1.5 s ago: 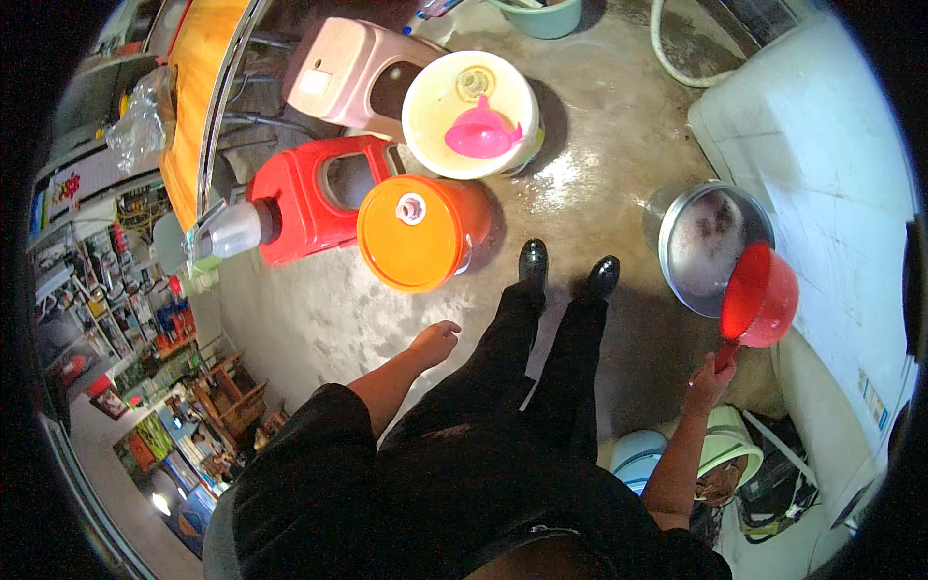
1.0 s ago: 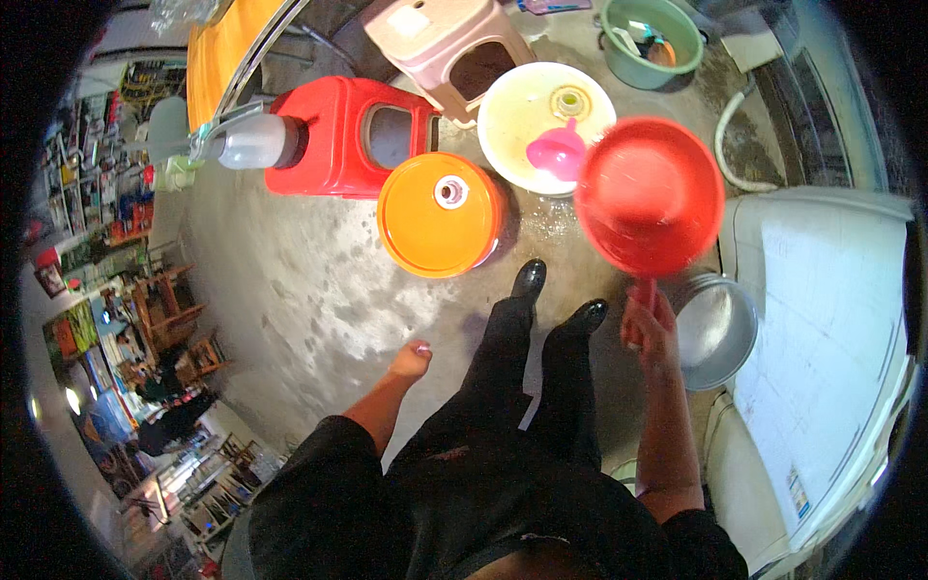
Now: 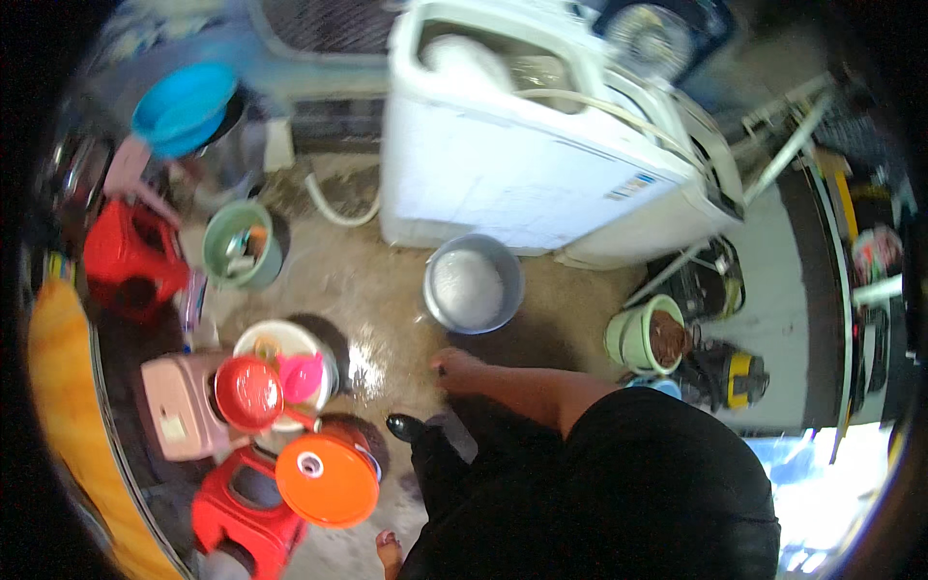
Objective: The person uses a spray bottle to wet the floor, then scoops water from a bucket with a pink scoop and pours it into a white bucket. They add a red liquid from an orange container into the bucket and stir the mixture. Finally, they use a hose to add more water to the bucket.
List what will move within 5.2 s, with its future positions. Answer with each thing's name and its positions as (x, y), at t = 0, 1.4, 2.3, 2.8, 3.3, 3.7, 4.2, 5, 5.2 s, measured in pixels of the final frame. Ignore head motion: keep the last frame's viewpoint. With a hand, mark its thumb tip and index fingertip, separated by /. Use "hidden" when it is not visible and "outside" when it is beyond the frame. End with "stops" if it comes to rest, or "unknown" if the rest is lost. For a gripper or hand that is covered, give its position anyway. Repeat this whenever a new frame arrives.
long white water hose: (612, 110) (674, 165) (693, 201) (702, 227) (673, 207) (658, 224) (696, 248) (727, 244) (733, 246)
left hand: (389, 529)/(387, 525) (544, 82)/(542, 73) (660, 195)/(633, 187) (710, 270)/(660, 271) (673, 294)/(638, 298) (675, 316)/(646, 315) (695, 312)/(653, 319) (720, 296)/(684, 305) (723, 293)/(693, 304)
right hand: (438, 385)/(437, 371) (690, 304)/(687, 297) (764, 139)/(759, 134) (771, 124)/(761, 123) (760, 123)/(754, 125) (761, 120)/(752, 117) unknown

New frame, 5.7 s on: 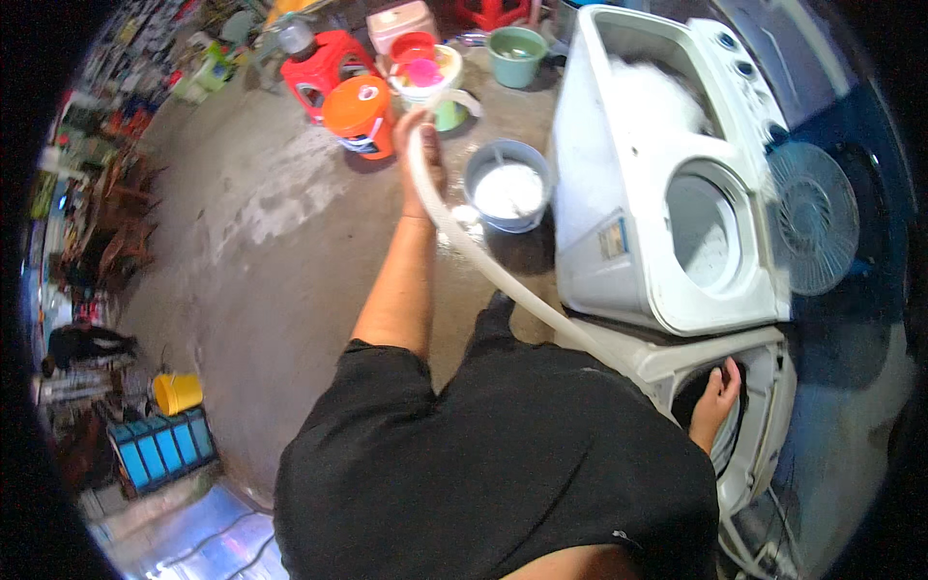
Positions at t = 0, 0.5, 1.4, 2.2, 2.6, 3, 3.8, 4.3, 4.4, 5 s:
long white water hose: (508, 284) (487, 251) (496, 240) (487, 253) (469, 264) (467, 264) (469, 265) (474, 270) stops
left hand: (426, 127)/(424, 113) (449, 132)/(432, 116) (473, 137)/(453, 124) (470, 148)/(453, 129) (454, 155)/(443, 133) (453, 157)/(441, 133) (452, 158)/(439, 136) (447, 155)/(435, 134) stops
right hand: (719, 372)/(729, 361) (717, 351)/(727, 340) (677, 287)/(691, 274) (678, 299)/(692, 281) (670, 300)/(686, 282) stops

